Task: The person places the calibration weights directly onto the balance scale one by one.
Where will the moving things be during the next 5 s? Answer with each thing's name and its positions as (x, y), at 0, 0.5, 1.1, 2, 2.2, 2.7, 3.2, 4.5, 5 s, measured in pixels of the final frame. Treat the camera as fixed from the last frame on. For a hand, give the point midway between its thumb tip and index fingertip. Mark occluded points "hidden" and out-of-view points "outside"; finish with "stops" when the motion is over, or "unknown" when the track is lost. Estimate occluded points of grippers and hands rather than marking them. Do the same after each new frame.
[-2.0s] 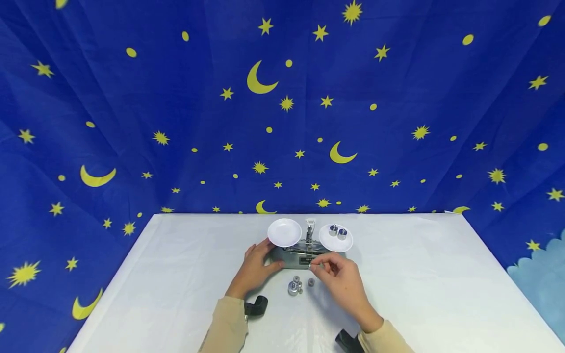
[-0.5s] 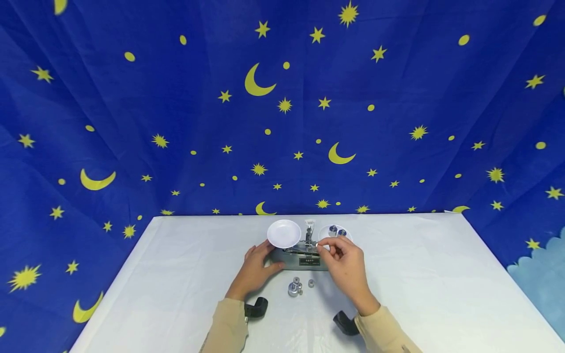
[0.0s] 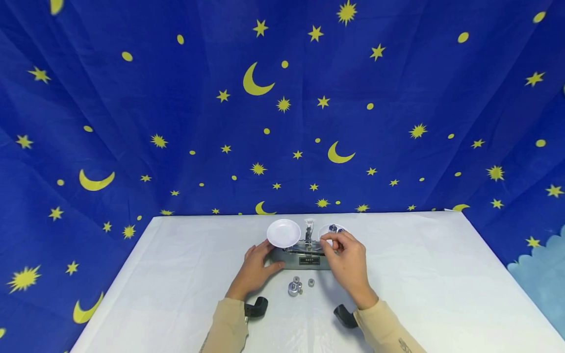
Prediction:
right hand: (319, 242) (321, 238) (322, 236) (323, 238) (324, 238) (325, 237) (323, 241) (310, 265) (308, 273)

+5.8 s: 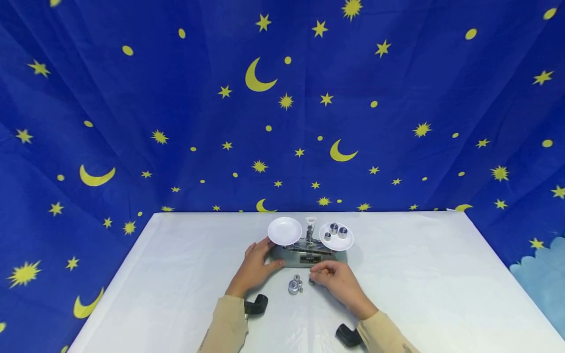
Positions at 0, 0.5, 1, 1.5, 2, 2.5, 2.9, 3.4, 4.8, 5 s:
small silver calibration weight: (312, 281) (312, 281) (311, 280) (311, 280) (312, 279) (311, 279) (311, 279) (311, 278) (314, 269) (315, 267)

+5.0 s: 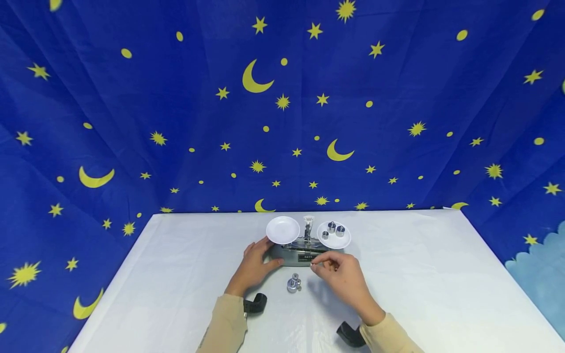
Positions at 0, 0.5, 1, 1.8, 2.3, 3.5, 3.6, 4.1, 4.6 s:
small silver calibration weight: (313, 265) (316, 259) (323, 254) (331, 246) (334, 243) (336, 239) stops
right hand: (310, 267) (315, 262) (320, 255) (329, 248) (332, 244) (334, 240) stops

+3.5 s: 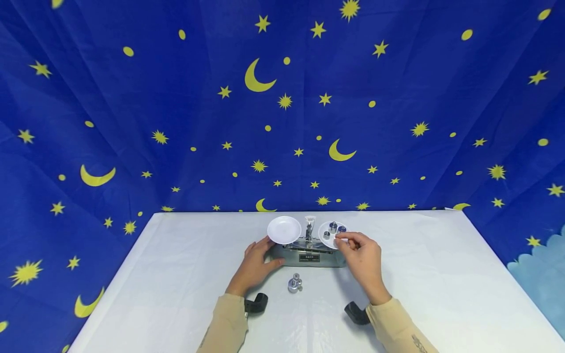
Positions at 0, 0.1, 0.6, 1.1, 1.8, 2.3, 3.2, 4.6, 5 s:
right hand: (335, 240) (335, 239) (335, 239) (337, 237) (329, 243) (319, 250) (299, 268) (291, 280) (291, 281)

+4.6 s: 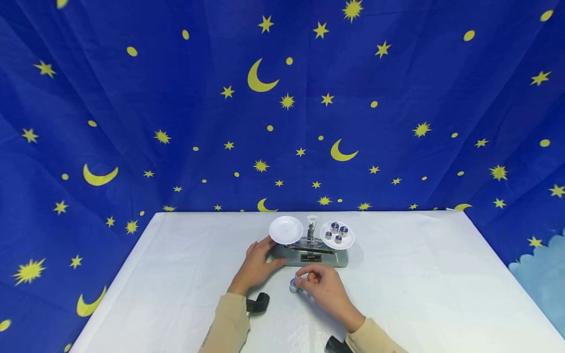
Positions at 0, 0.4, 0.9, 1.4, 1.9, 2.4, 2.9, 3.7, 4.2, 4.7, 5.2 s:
large silver calibration weight: (294, 285) (294, 285) (294, 285) (294, 286) (294, 285) (295, 285) (294, 282) (294, 275) (294, 271) (292, 260) (285, 249)
right hand: (293, 280) (293, 281) (293, 284) (292, 285) (291, 285) (291, 284) (291, 282) (293, 277) (293, 271) (290, 262) (283, 251)

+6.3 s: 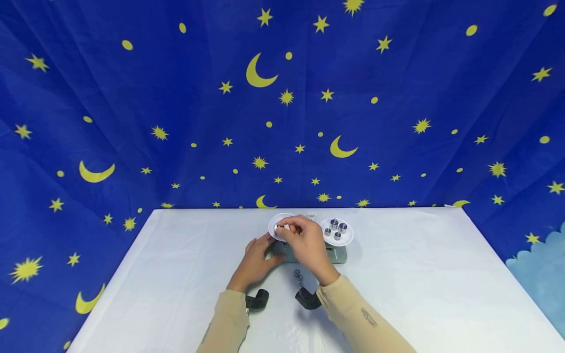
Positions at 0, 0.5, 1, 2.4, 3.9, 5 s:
right hand: (275, 229) (274, 225) (274, 223) (276, 223) (283, 257) (292, 266)

